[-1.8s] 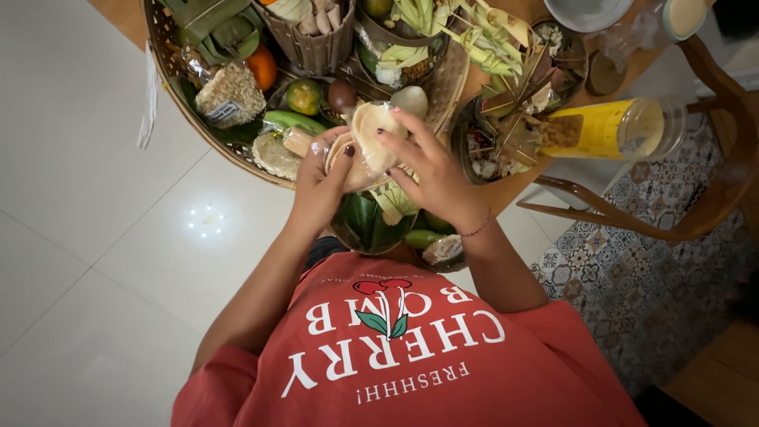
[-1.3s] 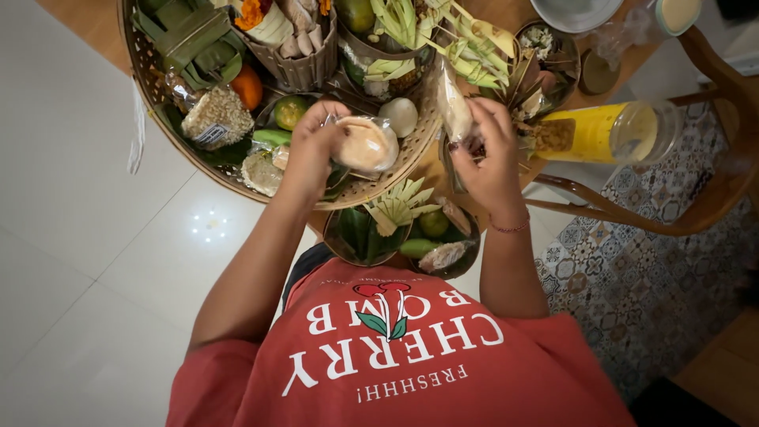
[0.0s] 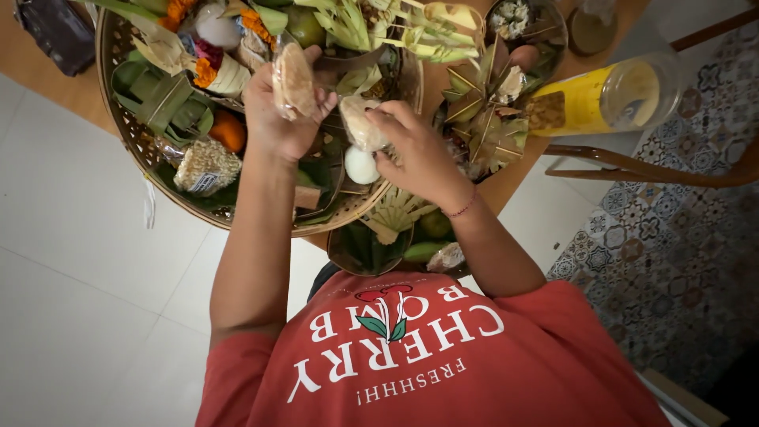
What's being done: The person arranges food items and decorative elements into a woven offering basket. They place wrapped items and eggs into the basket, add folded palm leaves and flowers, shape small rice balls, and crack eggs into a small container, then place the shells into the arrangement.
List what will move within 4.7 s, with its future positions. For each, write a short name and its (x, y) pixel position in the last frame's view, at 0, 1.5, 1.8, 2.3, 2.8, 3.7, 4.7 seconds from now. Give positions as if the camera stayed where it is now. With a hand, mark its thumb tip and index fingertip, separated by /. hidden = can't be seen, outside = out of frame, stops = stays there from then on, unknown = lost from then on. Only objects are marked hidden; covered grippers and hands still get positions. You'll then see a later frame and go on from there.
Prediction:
plastic-wrapped round pale crackers: (363, 122) hidden (320, 76) stops
plastic-wrapped round tan crackers: (293, 81) (299, 112) (323, 123) (303, 109) (300, 111) (333, 124) (328, 119)
left hand: (288, 65)/(315, 57) (289, 88)/(308, 68) (321, 120)/(332, 87) (298, 106)/(297, 110) (294, 109)/(299, 108) (328, 120)/(334, 118) (323, 112)/(326, 118)
right hand: (378, 152)/(370, 112) (335, 87)/(331, 94) (343, 94)/(332, 82) (384, 97)/(362, 101) (370, 95)/(351, 90) (376, 94)/(351, 93) (376, 96)/(359, 100)

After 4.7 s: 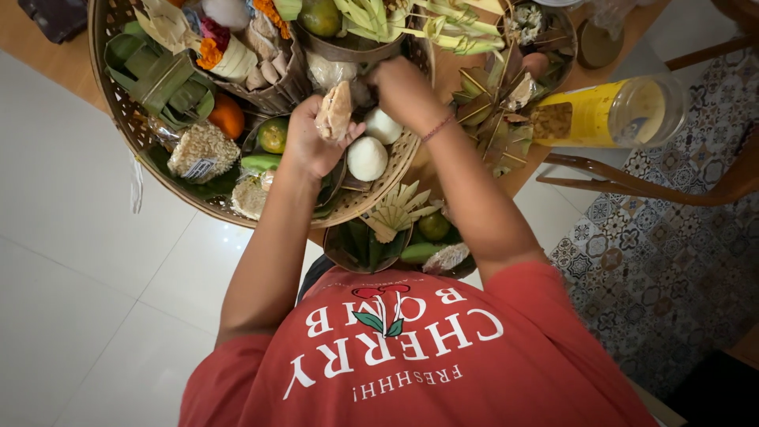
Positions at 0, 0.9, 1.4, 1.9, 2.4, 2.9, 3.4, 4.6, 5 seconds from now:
plastic-wrapped round tan crackers: (336, 111) (321, 132) (312, 163) (294, 164) (348, 151) (344, 213) (465, 243) (613, 159) outside
left hand: (330, 104)/(334, 110) (255, 194)/(212, 166) (243, 232)/(201, 212) (228, 240)/(195, 222) (233, 244)/(210, 227) (331, 246)/(320, 259) (444, 270)/(442, 264) (474, 204)/(446, 187) (395, 80)/(372, 76)
right hand: (385, 91)/(367, 94) (337, 144)/(329, 123) (328, 170)/(327, 150) (322, 169)/(306, 159) (372, 151)/(371, 145) (362, 220)/(366, 203) (482, 251)/(490, 237) (638, 152)/(641, 132) outside

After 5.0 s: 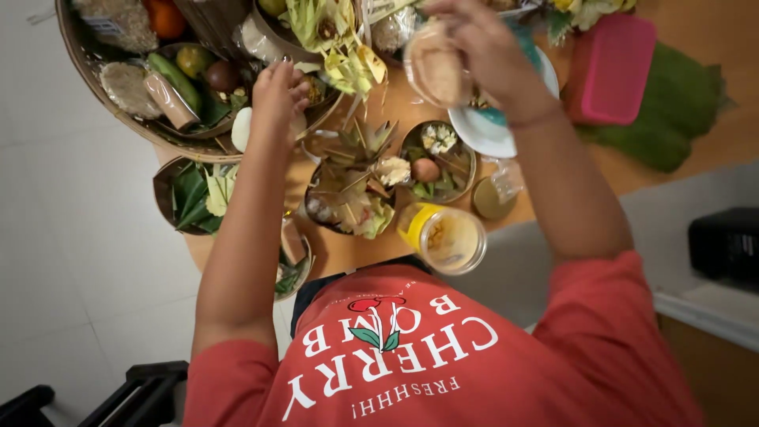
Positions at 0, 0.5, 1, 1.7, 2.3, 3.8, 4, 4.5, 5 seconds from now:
plastic-wrapped round tan crackers: (436, 65) (385, 18) (384, 40) (396, 35) (344, 117) (233, 189) (294, 177) (562, 112) (616, 74)
offering tray with palm-leaf streamers and flowers: (308, 19) (305, 5) (306, 22) (302, 70) (273, 109) (290, 186) (362, 182) (612, 142) (655, 107)
left hand: (288, 64)/(287, 59) (294, 50)/(280, 52) (291, 78)/(287, 74) (280, 131)/(279, 105) (263, 180)/(257, 152) (255, 248)/(258, 253) (315, 242)/(319, 235) (564, 176)/(569, 151) (631, 109)/(614, 116)
right hand: (449, 27)/(422, 18) (390, 0)/outside outside outside (339, 99)/(342, 86) (397, 216)/(398, 182) (427, 235)/(443, 192) (629, 194)/(644, 165) (652, 156)/(663, 132)

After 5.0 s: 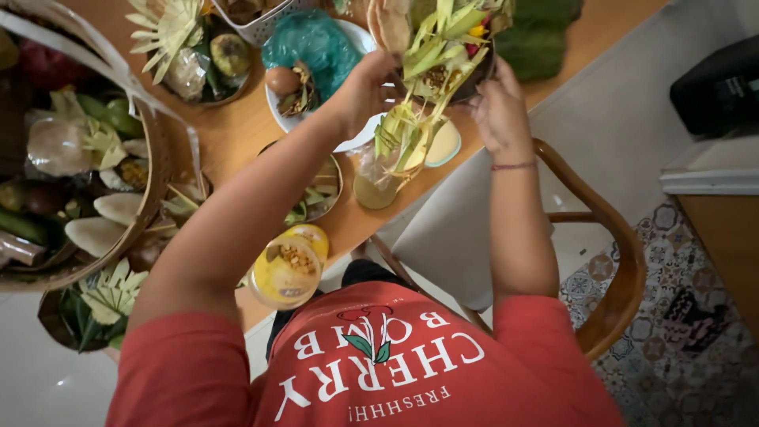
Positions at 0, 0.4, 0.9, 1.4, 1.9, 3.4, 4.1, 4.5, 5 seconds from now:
plastic-wrapped round pale crackers: (57, 145) (57, 145) (57, 145) (57, 145) (57, 145) (9, 203) (70, 134) stops
offering tray with palm-leaf streamers and flowers: (445, 38) (448, 27) (452, 23) (447, 16) stops
folded palm-leaf fan ornament: (101, 140) (101, 140) (101, 140) (101, 140) (101, 140) (44, 122) (58, 121) (69, 124) (120, 111)
left hand: (395, 61)/(402, 70) (404, 45)/(416, 58) (415, 43)/(415, 38) (230, 87)/(227, 61) (23, 197)/(12, 185) outside (51, 151)/(54, 155) (66, 178)/(68, 188) (104, 190)/(109, 184)
right hand: (481, 84)/(489, 52) (478, 62)/(484, 35) (490, 56)/(497, 37) (387, 16)/outside (93, 160)/(81, 151) (80, 130)/(58, 130) (78, 132)/(65, 126) (78, 137)/(61, 121) (153, 97)/(139, 98)

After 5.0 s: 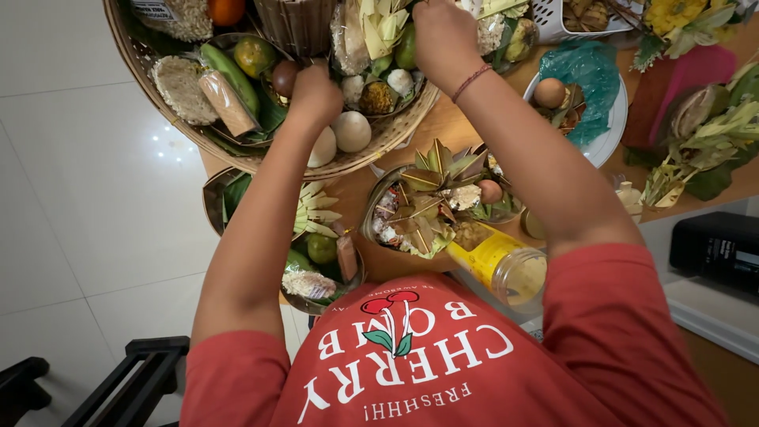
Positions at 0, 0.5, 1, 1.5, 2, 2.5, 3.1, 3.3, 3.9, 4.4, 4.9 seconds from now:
small leaf cup of orange-brown seasoning: (377, 97) (376, 98) (374, 98) (375, 98) (378, 89) (479, 90) (465, 121) stops
left hand: (326, 94)/(333, 91) (324, 93)/(335, 95) (328, 94)/(325, 106) (318, 100)/(323, 107) (316, 96)/(316, 69) (316, 112)/(311, 78) (324, 124)/(318, 87) (320, 121)/(314, 86) (301, 129)/(292, 93) (240, 153)/(222, 117) (254, 163)/(238, 131)
right hand: (437, 38)/(425, 31) (352, 82)/(352, 87) (384, 75)/(389, 88) (390, 76)/(387, 88) (392, 66)/(389, 78) (494, 63)/(487, 78) (478, 104)/(479, 117) (472, 105)/(476, 113) (357, 93)/(351, 94) (364, 93)/(356, 96) (358, 100)/(336, 86)

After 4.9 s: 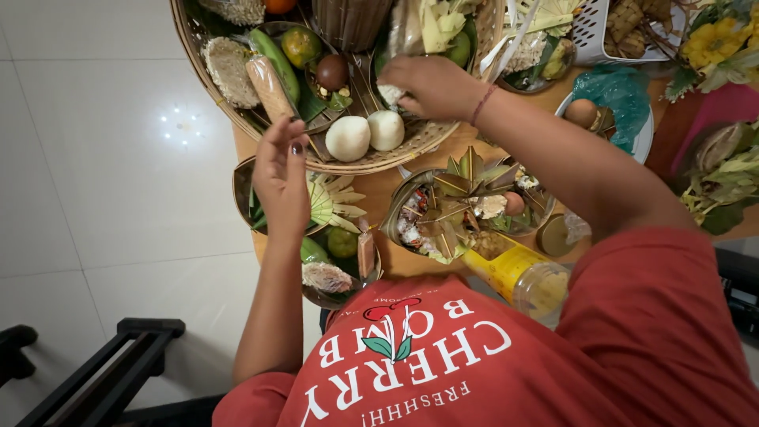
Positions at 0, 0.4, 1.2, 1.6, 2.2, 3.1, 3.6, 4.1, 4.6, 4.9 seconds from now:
small white rice ball: (391, 91) (397, 125) hidden hidden (374, 287) (380, 302) (361, 293) (347, 281) (350, 299) (352, 311)
left hand: (297, 149)/(287, 116) (313, 166)/(336, 126) (347, 225)/(415, 213) (348, 245)/(401, 235) (324, 228)/(401, 230) (336, 231)/(408, 225) (307, 250)/(372, 214) (282, 251)/(365, 221) (326, 239)/(401, 241) (313, 239)/(396, 235)
right hand: (398, 99)/(378, 83) (402, 137)/(383, 119) (352, 294)/(359, 263) (339, 306)/(342, 279) (395, 327)/(369, 266) (408, 346)/(367, 309) (340, 330)/(344, 293) (387, 357)/(356, 286) (359, 340)/(347, 329) (362, 369)/(347, 334)

